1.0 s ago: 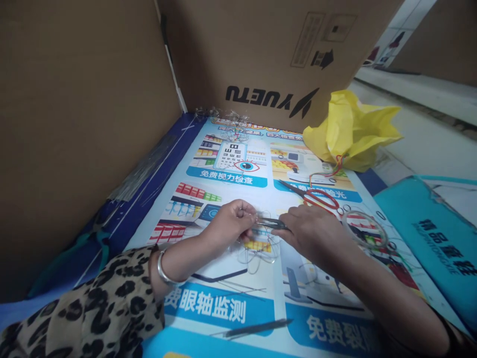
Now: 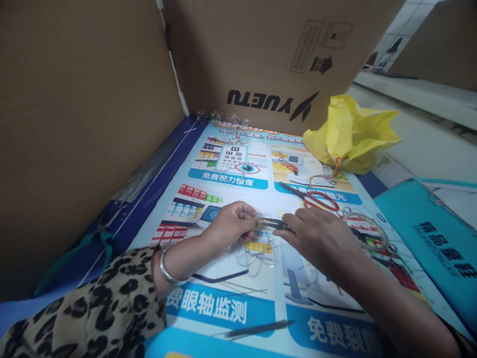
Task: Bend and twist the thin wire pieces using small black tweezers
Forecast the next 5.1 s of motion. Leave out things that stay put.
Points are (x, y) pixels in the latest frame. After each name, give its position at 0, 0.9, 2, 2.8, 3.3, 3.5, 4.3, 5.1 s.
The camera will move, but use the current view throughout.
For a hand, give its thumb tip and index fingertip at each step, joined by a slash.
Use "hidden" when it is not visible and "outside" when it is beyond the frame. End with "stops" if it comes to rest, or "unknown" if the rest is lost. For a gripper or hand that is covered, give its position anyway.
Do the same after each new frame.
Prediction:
right hand: (279, 229)/(290, 227) (277, 233)/(289, 234) (277, 234)/(288, 233) (278, 234)/(285, 235) (276, 234)/(288, 234) (276, 235)/(287, 235) (292, 236)/(288, 238) (276, 231)/(287, 232)

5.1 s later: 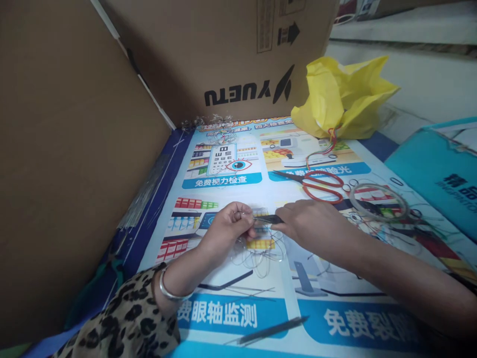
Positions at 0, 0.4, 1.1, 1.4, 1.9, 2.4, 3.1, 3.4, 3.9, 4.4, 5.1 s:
thin looped wire frame: (259, 243) (259, 242) (257, 236) (257, 235) (259, 235) (260, 233) (260, 232) (259, 231) (260, 232) stops
right hand: (274, 225)/(286, 223) (273, 220)/(284, 214) (281, 223)/(294, 223) (279, 226)/(291, 227) (287, 223)/(291, 227) (287, 223)/(291, 227) (284, 224)/(290, 227) (285, 221)/(290, 224) (284, 223)/(291, 225) (283, 223)/(289, 225) (278, 226)/(290, 226)

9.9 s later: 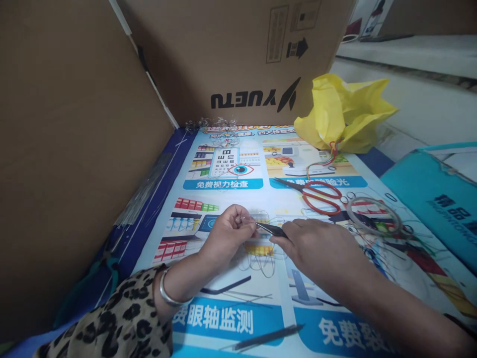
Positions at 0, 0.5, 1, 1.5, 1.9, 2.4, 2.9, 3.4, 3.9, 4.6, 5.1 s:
left hand: (258, 226)/(249, 221) (258, 224)/(248, 222) (260, 226)/(250, 222) (259, 227)/(251, 223) (259, 228)/(251, 222) (260, 226)/(252, 222) (260, 227)/(253, 222) (259, 228)/(251, 223) (258, 228)/(251, 224) (258, 227)/(251, 223) (256, 228)/(257, 226)
right hand: (277, 236)/(293, 242) (280, 237)/(293, 240) (296, 239)/(294, 242) (302, 245)/(296, 247) (288, 239)/(292, 241) (286, 238)/(295, 240) (286, 240)/(295, 242) (287, 239)/(295, 242) (289, 240)/(294, 243) (290, 238)/(294, 242) (299, 238)/(293, 243)

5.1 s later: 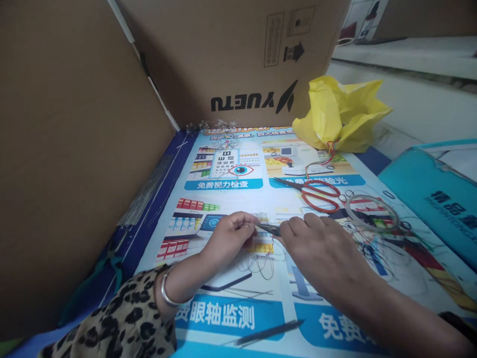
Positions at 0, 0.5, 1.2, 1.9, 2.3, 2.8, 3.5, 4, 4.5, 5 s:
small black pliers-like tweezers: (273, 230) (275, 229) (276, 227) (276, 228) (274, 229) (275, 229) (285, 214) (282, 217) (282, 218) (289, 218)
thin looped wire frame: (259, 246) (261, 244) (266, 237) (266, 239) (265, 239) (265, 241) (261, 240) (258, 240) (260, 239) (261, 236)
left hand: (256, 226)/(257, 224) (257, 224)/(258, 233) (257, 223)/(260, 231) (257, 222)/(259, 234) (257, 223)/(258, 236) (258, 223)/(257, 236) (250, 222)/(251, 214) (245, 220)/(245, 216) (245, 223)/(250, 223) (248, 223)/(254, 221)
right hand: (298, 234)/(292, 240) (287, 233)/(293, 236) (286, 234)/(296, 236) (283, 234)/(291, 234) (284, 236)/(292, 238) (280, 235)/(289, 236) (276, 217)/(288, 222) (275, 221)/(283, 222) (275, 222)/(282, 220) (280, 223)/(280, 219)

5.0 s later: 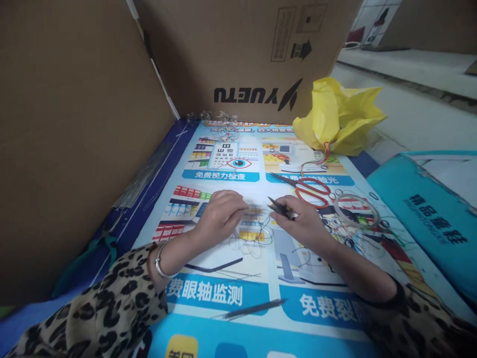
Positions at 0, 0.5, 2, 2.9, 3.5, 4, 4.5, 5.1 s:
small black pliers-like tweezers: (282, 210) (274, 218) (273, 226) stops
left hand: (243, 211)/(249, 210) (231, 213)/(237, 210) (244, 277)/(256, 264) (238, 255)/(246, 239) (232, 238)/(237, 221) (235, 237)/(237, 235) (242, 227)/(243, 230) (246, 212)/(249, 213)
right hand: (273, 214)/(273, 210) (267, 222)/(267, 219) (262, 232)/(265, 224) stops

